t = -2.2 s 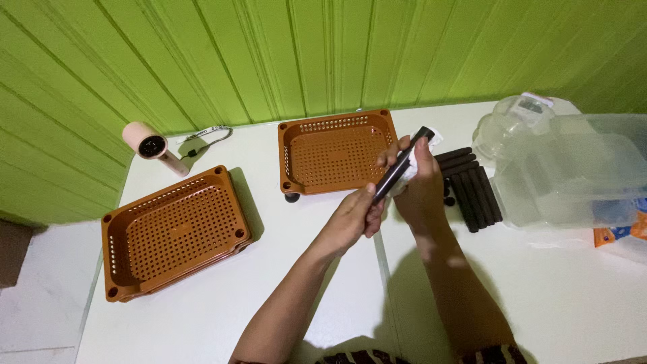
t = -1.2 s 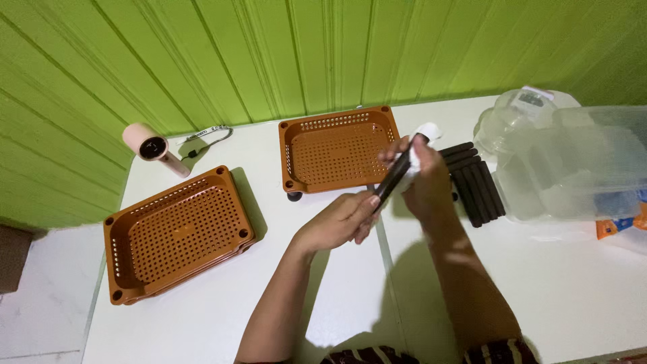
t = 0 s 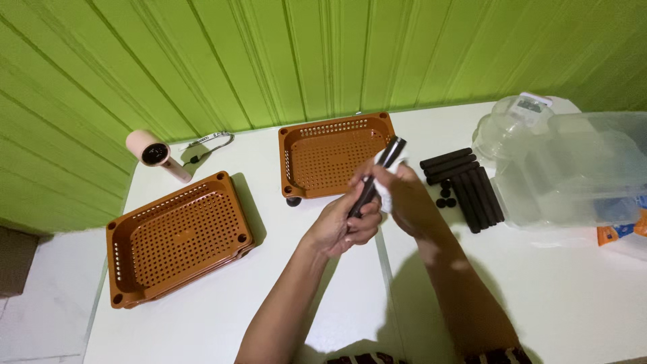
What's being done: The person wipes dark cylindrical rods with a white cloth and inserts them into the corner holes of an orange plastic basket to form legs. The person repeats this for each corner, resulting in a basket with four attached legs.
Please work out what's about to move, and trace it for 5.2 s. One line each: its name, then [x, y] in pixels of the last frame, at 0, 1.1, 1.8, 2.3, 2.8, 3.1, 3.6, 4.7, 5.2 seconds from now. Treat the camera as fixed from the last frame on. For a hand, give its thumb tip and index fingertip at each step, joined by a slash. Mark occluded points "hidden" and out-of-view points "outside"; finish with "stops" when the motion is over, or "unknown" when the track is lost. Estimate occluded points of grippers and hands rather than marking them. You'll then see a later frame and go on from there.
dark cylindrical rod: [377, 178] [382, 177] [363, 179] [347, 173] [345, 180] [344, 182] [346, 176] [316, 166] [331, 190]
white cloth: [386, 177] [387, 176] [435, 158] [424, 156] [417, 165] [415, 175] [408, 173] [393, 171] [357, 177]
left hand: [356, 180]/[361, 212] [366, 188]/[371, 215] [346, 195]/[350, 199] [330, 189]/[332, 180] [331, 194]/[331, 184] [329, 195]/[331, 188] [327, 189]/[332, 187] [298, 162]/[293, 151] [330, 168]/[335, 171]
right hand: [375, 166]/[363, 180] [388, 157]/[370, 171] [457, 134]/[419, 145] [419, 155]/[425, 156] [405, 158]/[407, 157] [396, 174]/[405, 166] [386, 176]/[394, 166] [381, 169]/[384, 176] [359, 179]/[367, 175]

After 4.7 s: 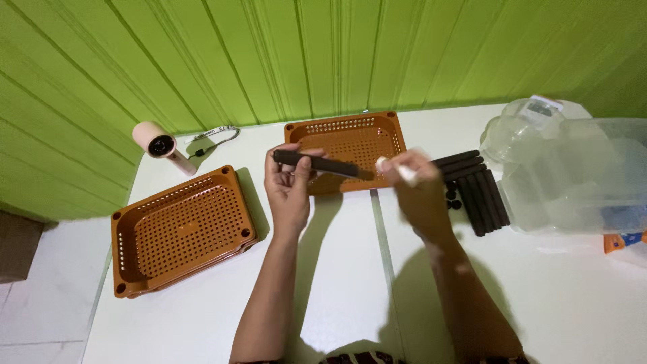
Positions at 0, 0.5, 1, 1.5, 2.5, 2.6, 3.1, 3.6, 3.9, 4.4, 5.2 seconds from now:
dark cylindrical rod: [321, 164] [336, 189] [333, 187] [354, 200] [356, 202] [339, 190] [341, 193] [334, 183] [330, 179] [333, 177] [381, 189]
white cloth: [399, 171] [363, 176] [357, 164] [351, 198] [358, 220] [353, 229] [346, 226] [349, 225] [362, 235] [357, 230] [387, 169]
left hand: [304, 159]/[299, 148] [336, 167]/[341, 169] [343, 173]/[324, 169] [345, 176]/[357, 171] [339, 177]/[345, 174] [316, 161]/[324, 164] [323, 164]/[330, 168] [327, 168]/[324, 145] [327, 169]/[326, 153] [324, 165]/[335, 143] [364, 183]/[381, 210]
right hand: [387, 168]/[389, 175] [365, 178]/[373, 174] [372, 185]/[373, 149] [349, 191]/[330, 181] [355, 193]/[342, 212] [349, 204]/[338, 207] [343, 196]/[339, 208] [343, 205]/[352, 205] [341, 205]/[339, 227] [347, 194]/[338, 217] [382, 164]/[367, 176]

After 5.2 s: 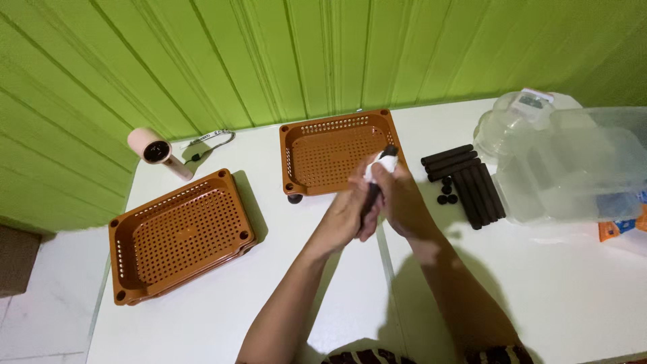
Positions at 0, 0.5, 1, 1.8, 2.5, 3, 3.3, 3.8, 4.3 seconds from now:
dark cylindrical rod: [375, 187] [379, 187] [389, 200] [388, 192] [386, 197] [287, 162] [311, 164] [377, 158] [362, 146]
white cloth: [380, 168] [386, 168] [407, 166] [403, 162] [406, 162] [383, 217] [374, 237] stops
left hand: [358, 182]/[376, 208] [381, 196]/[379, 215] [376, 197]/[374, 230] [387, 209]/[382, 207] [382, 204]/[378, 231] [284, 159]/[294, 157] [298, 163]/[280, 145] [313, 161]/[315, 154] [287, 185]/[275, 179]
right hand: [375, 162]/[361, 175] [374, 172]/[371, 176] [407, 171]/[402, 189] [398, 161]/[387, 179] [404, 160]/[393, 177] [359, 240]/[367, 230] [348, 225]/[357, 199] [395, 153]/[381, 153] [370, 137]/[358, 141]

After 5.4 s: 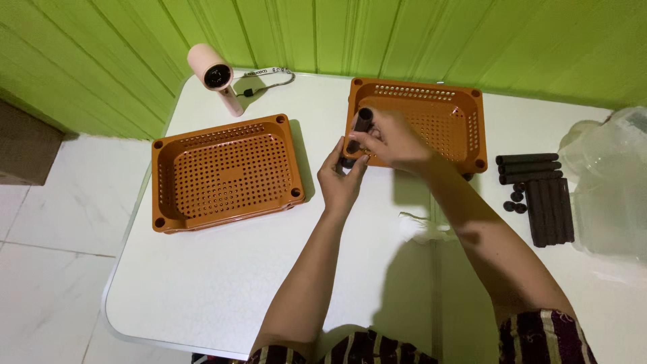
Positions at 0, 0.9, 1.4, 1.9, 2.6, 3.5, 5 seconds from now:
right hand: [354, 135]/[360, 129] [350, 143]/[350, 113] [350, 141]/[352, 135] [352, 142]/[351, 136] [351, 141]/[352, 137] [347, 145]/[352, 128] [347, 142]/[360, 129]

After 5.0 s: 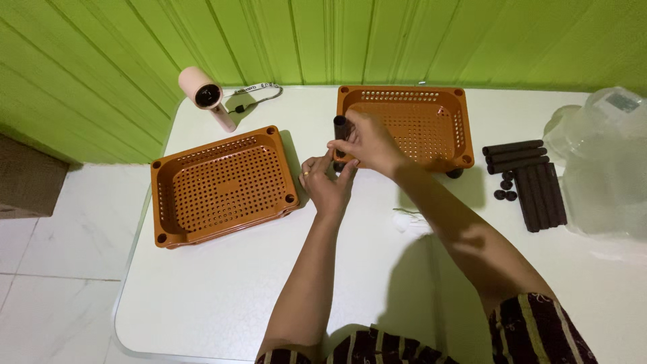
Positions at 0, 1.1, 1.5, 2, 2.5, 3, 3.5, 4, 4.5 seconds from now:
dark cylindrical rod: [513, 147] [513, 147] [513, 147] [513, 147] [513, 147] [513, 147] [514, 144] [516, 135] [406, 107]
left hand: [361, 165]/[332, 151] [358, 165]/[332, 151] [361, 165]/[334, 150] [360, 166]/[333, 147] [348, 157]/[307, 137] [447, 167]/[446, 150] [506, 144]/[503, 134] [504, 140]/[501, 132] [416, 125]/[410, 110]
right hand: [333, 146]/[345, 133] [336, 150]/[346, 129] [335, 144]/[345, 139] [334, 142]/[345, 139] [405, 145]/[405, 130] [560, 171]/[556, 178] [546, 191]/[558, 179] [546, 198]/[558, 186] [418, 237]/[413, 216]

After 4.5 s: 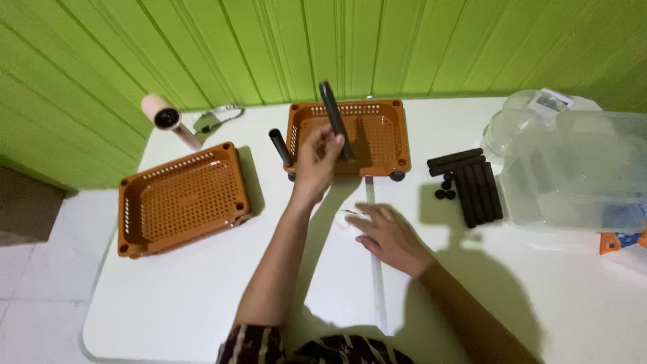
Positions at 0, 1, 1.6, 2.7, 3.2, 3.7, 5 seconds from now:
white cloth: [352, 218] [363, 132] [381, 140] [373, 141] [353, 145] [354, 152] [363, 149]
dark cylindrical rod: [337, 121] [361, 158] [373, 170] [371, 161] [357, 148] [352, 163] [363, 157]
left hand: [344, 136]/[341, 124] [358, 175]/[361, 165] [367, 185]/[370, 173] [359, 179]/[363, 168] [351, 166]/[352, 166] [336, 153]/[336, 146] [345, 160]/[344, 151]
right hand: [361, 239]/[356, 219] [365, 137]/[357, 132] [379, 141]/[366, 144] [386, 130]/[364, 129] [362, 138]/[345, 140] [351, 148]/[358, 160] [359, 143]/[365, 150]

